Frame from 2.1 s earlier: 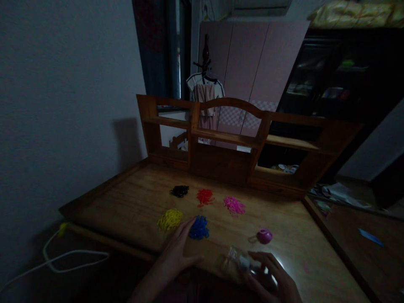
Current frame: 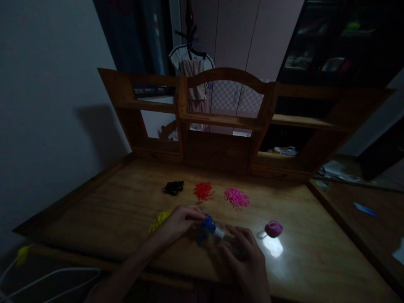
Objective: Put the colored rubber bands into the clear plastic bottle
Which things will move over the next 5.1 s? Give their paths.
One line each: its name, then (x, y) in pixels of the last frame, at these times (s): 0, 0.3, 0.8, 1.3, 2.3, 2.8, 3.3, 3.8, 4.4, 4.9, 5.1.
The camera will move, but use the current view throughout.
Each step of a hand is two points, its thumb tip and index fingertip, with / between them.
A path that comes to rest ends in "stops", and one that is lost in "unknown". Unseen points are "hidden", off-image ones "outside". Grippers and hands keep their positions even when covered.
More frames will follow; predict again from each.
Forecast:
clear plastic bottle: (225, 239) (225, 240) (229, 241) (231, 242) (229, 244) (234, 240) (238, 237) (237, 238) (230, 246) (232, 243) (233, 243)
bunch of blue rubber bands: (207, 227) (208, 227) (211, 228) (215, 229) (215, 234) (206, 229) (206, 235) (212, 235) (200, 218) (213, 226) (214, 229)
left hand: (205, 223)/(209, 222) (205, 225)/(208, 225) (205, 228)/(210, 220) (208, 223)/(209, 221) (210, 224)/(213, 222) (191, 221)/(206, 210) (199, 235)/(213, 222) (208, 238)/(224, 234) (203, 222)/(206, 221) (212, 227)/(212, 218) (208, 231)/(214, 223)
right hand: (227, 245)/(227, 229) (227, 248)/(226, 231) (227, 247)/(229, 232) (229, 250)/(231, 233) (228, 252)/(230, 235) (234, 247)/(236, 233) (236, 244)/(239, 233) (235, 245)/(238, 232) (227, 252)/(230, 236) (228, 250)/(231, 234) (230, 250)/(232, 234)

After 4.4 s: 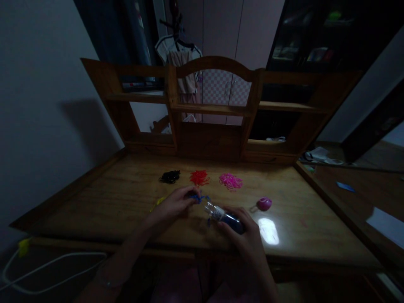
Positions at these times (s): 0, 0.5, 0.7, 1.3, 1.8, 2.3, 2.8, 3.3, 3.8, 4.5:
clear plastic bottle: (225, 218) (226, 216) (227, 215) (227, 214) (239, 208) (246, 210) (245, 210) (242, 210) (230, 214) (226, 217)
bunch of blue rubber bands: (196, 198) (209, 204) (210, 205) (212, 206) (242, 216) (248, 221) (247, 221) (245, 220) (239, 221) (236, 223)
left hand: (199, 201)/(202, 200) (207, 204)/(208, 197) (204, 207)/(210, 200) (212, 200)/(212, 200) (207, 193)/(207, 190) (210, 206)/(214, 209) (211, 225)/(211, 217) (203, 221)/(211, 222) (204, 200)/(203, 201) (204, 205)/(205, 204)
right hand: (223, 223)/(224, 210) (223, 221)/(225, 209) (224, 221)/(226, 209) (225, 220)/(226, 209) (239, 212)/(239, 205) (250, 210)/(246, 208) (249, 210)/(245, 208) (246, 211)/(242, 208) (229, 218)/(230, 211) (224, 223)/(225, 213)

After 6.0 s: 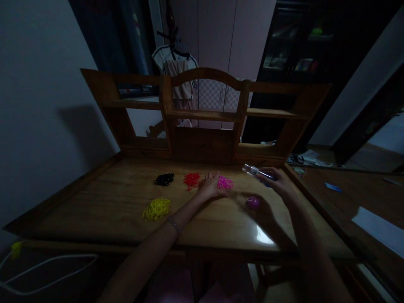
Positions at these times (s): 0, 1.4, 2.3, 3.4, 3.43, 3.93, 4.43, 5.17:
clear plastic bottle: (259, 173) (242, 177) (242, 170) (244, 170) (244, 170) (252, 166) (262, 165) (258, 166)
bunch of blue rubber bands: (268, 176) (249, 177) (246, 179) (249, 178) (248, 178) (255, 176) (263, 173) (259, 174)
bunch of pink rubber bands: (224, 183) (226, 178) (237, 161) (242, 168) (242, 168) (227, 181) stops
left hand: (229, 196)/(220, 173) (225, 178)/(227, 175) (236, 159)/(240, 155) (243, 157)/(252, 160) (244, 158)/(251, 162) (228, 174)/(230, 175) (254, 197)/(254, 197) unknown
right hand: (260, 178)/(260, 174) (242, 180)/(240, 176) (246, 175)/(242, 169) (248, 175)/(244, 169) (248, 176)/(244, 169) (255, 171)/(253, 166) (265, 165)/(263, 162) (262, 167)/(259, 163)

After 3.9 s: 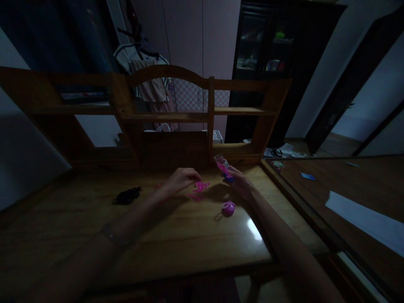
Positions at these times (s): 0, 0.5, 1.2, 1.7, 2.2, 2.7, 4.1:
clear plastic bottle: (224, 168) (235, 166) (232, 167) (231, 167) (226, 168) (217, 179) (228, 168)
bunch of blue rubber bands: (229, 178) (237, 174) (234, 175) (233, 175) (232, 178) (225, 185) (231, 178)
bunch of pink rubber bands: (199, 189) (199, 189) (201, 191) (203, 192) (204, 197) (203, 175) (229, 171)
left hand: (199, 180)/(201, 181) (229, 202)/(230, 201) unknown
right hand: (228, 173)/(225, 168) (238, 165)/(236, 163) (236, 168)/(233, 164) (234, 168)/(231, 164) (230, 171)/(227, 169) (220, 184)/(217, 178) (234, 170)/(227, 169)

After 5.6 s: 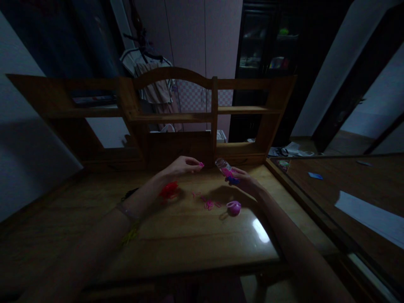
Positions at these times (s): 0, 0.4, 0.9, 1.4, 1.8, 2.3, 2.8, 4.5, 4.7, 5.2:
clear plastic bottle: (227, 172) (227, 171) (227, 171) (229, 168) (240, 162) (226, 171) (227, 176) (232, 167) stops
bunch of blue rubber bands: (232, 181) (233, 180) (232, 181) (234, 178) (241, 172) (232, 180) (231, 183) (237, 178) stops
bunch of pink rubber bands: (227, 173) (228, 173) (228, 173) (231, 171) (240, 163) (228, 173) (228, 177) (233, 169) stops
left hand: (202, 168)/(202, 166) (181, 148)/(182, 147) (210, 166)/(212, 163) (207, 165)/(208, 163) (196, 165)/(194, 163) (206, 161)/(205, 159) (216, 169)/(217, 168) unknown
right hand: (233, 175)/(228, 171) (233, 175)/(228, 170) (232, 176)/(228, 170) (235, 172)/(231, 168) (245, 164)/(239, 160) (232, 174)/(228, 170) (229, 180)/(224, 173) (237, 170)/(233, 167) stops

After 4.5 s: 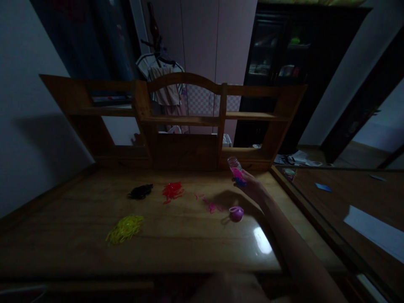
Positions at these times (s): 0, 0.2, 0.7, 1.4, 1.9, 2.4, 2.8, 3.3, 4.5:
clear plastic bottle: (237, 172) (236, 171) (236, 172) (233, 173) (233, 172) (233, 172) (233, 173) (223, 182) (225, 182)
bunch of blue rubber bands: (241, 183) (240, 182) (239, 182) (238, 183) (237, 182) (238, 183) (238, 183) (234, 188) (232, 190)
bunch of pink rubber bands: (237, 174) (237, 173) (237, 174) (234, 175) (234, 175) (234, 175) (234, 175) (228, 184) (227, 183)
right hand: (241, 175)/(237, 171) (241, 175)/(237, 172) (241, 175)/(237, 172) (239, 176)/(235, 172) (239, 177)/(235, 173) (239, 177)/(235, 174) (238, 177)/(234, 173) (229, 188)/(225, 181) (229, 187)/(225, 181)

